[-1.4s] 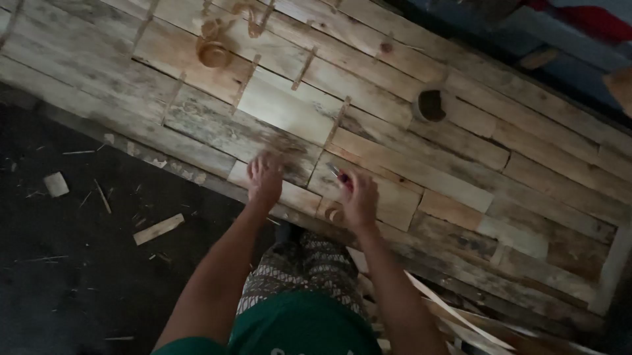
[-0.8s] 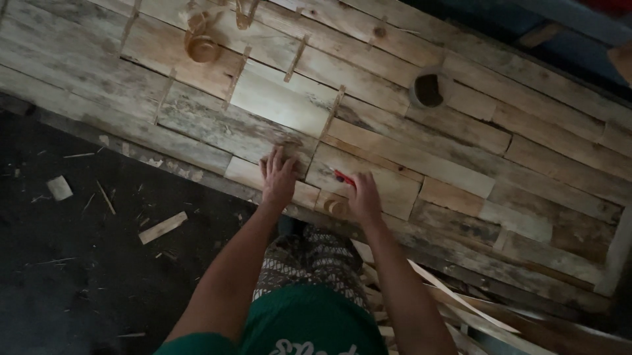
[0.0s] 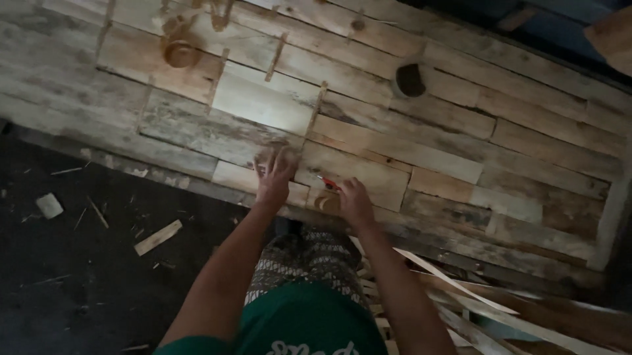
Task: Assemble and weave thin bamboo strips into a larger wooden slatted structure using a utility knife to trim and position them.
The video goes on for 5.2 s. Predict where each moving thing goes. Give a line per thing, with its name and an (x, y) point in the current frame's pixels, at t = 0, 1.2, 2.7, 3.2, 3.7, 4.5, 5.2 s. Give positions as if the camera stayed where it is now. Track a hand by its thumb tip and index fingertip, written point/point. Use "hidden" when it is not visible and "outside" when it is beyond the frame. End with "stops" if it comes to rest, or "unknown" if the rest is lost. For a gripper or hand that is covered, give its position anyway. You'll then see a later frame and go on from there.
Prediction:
red utility knife: (329, 183) (338, 158) (362, 140) (380, 155) (389, 159) (399, 177) (399, 177)
thin brown tape strip: (325, 203) (325, 203) (325, 203) (325, 203) (325, 203) (326, 208) (335, 194)
left hand: (279, 179)/(296, 162) (283, 181)/(300, 164) (283, 182)/(300, 162) (285, 176)/(293, 165) (282, 173)/(290, 156) (310, 187)/(315, 174) (325, 190)/(333, 185)
right hand: (339, 191)/(339, 185) (342, 167)/(343, 159) (362, 148)/(368, 144) (379, 161)/(384, 159) (390, 167)/(396, 163) (327, 207)/(324, 201) (346, 188)/(343, 183)

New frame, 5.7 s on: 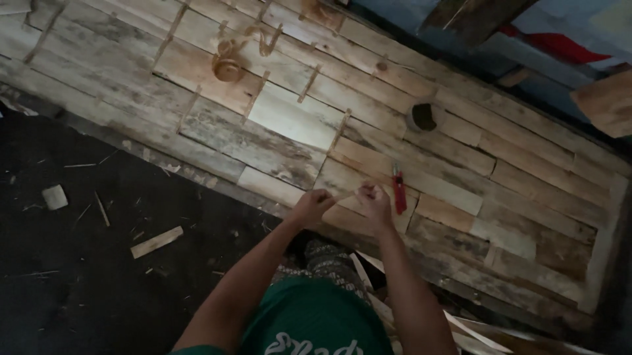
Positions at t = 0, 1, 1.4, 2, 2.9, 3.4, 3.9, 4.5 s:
thin brown tape strip: (347, 195) (400, 160) (424, 129) (396, 105) (368, 94) (367, 91) (360, 94) (356, 94)
plastic cup with dark sponge: (423, 117) (423, 117) (423, 117) (393, 102) (355, 83) stops
left hand: (334, 200)/(330, 202) (380, 170)/(371, 173) (406, 138)/(397, 146) (383, 114)/(379, 117) (352, 108)/(346, 118) (347, 105)/(346, 111) (353, 105)/(349, 117) (356, 109)/(347, 124)
right hand: (358, 188)/(359, 187) (426, 145)/(424, 151) (453, 116)/(447, 117) (418, 94)/(414, 97) (391, 73)/(385, 70) (394, 68)/(387, 64) (357, 93)/(379, 84) (351, 104)/(392, 89)

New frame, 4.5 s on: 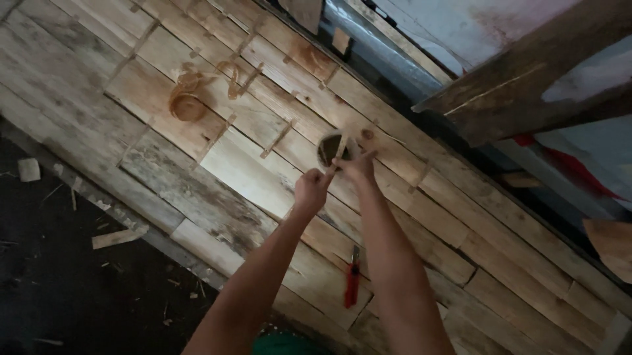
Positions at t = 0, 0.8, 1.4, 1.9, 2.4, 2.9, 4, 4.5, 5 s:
thin brown tape strip: (340, 152) (318, 189) (320, 194) (318, 202) (296, 215) (289, 226) (274, 240) (262, 240) (266, 241)
left hand: (332, 172)/(321, 184) (306, 210)/(297, 221) (308, 211)/(298, 223) (293, 221)/(293, 220) (267, 236)/(266, 230) (258, 245)/(254, 241) (248, 266)/(246, 265) (235, 269)/(231, 266) (242, 264)/(238, 259)
right hand: (333, 160)/(381, 152) (357, 148)/(378, 151) (338, 175)/(335, 179) (345, 182)/(345, 190) (327, 208)/(326, 208) (317, 219)/(319, 213) (295, 224)/(298, 223) (282, 222)/(285, 222) (279, 223)/(284, 225)

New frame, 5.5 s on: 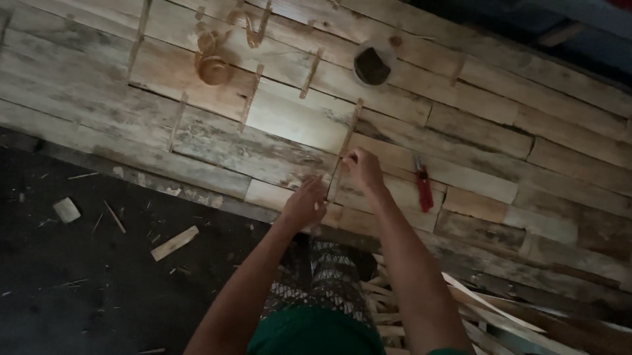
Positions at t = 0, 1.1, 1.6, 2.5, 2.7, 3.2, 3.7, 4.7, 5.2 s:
right hand: (345, 158)/(348, 158) (343, 155)/(348, 156) (345, 155)/(348, 155) (355, 151)/(362, 155) (352, 157)/(359, 162) (343, 156)/(356, 167) (339, 159)/(351, 164) (335, 167)/(353, 165) (335, 167)/(351, 166)

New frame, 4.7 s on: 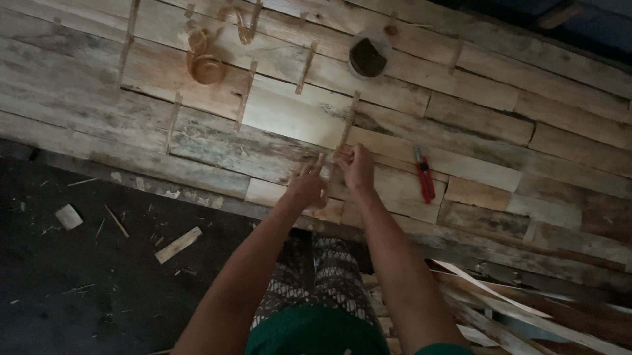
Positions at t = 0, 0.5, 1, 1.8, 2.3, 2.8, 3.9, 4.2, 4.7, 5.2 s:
left hand: (320, 202)/(321, 196) (324, 206)/(323, 198) (324, 204)/(322, 192) (324, 206)/(320, 192) (321, 187)/(321, 179) (315, 188)/(321, 185) (318, 184)/(322, 178) (324, 185)/(320, 179) (317, 186)/(322, 178) (320, 183)/(323, 175)
right hand: (332, 159)/(351, 156) (332, 160)/(349, 157) (335, 163)/(351, 153) (333, 172)/(345, 153) (332, 177)/(344, 152) (334, 182)/(342, 156) (338, 183)/(339, 159) (320, 195)/(338, 159) (321, 196)/(338, 158) (340, 175)/(344, 151)

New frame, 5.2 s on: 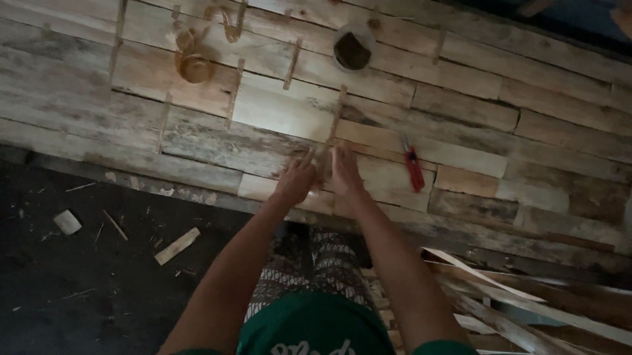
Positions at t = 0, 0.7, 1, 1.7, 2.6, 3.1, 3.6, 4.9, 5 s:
left hand: (310, 182)/(313, 174) (306, 184)/(319, 159) (306, 185)/(321, 158) (308, 184)/(320, 163) (303, 185)/(316, 162) (312, 187)/(303, 187) (308, 194)/(301, 192) stops
right hand: (330, 174)/(333, 150) (330, 153)/(338, 149) (323, 148)/(343, 151) (323, 141)/(341, 151) (335, 152)/(341, 165) (309, 195)/(325, 178) (320, 180)/(327, 173) (313, 186)/(326, 177) (313, 184)/(325, 176)

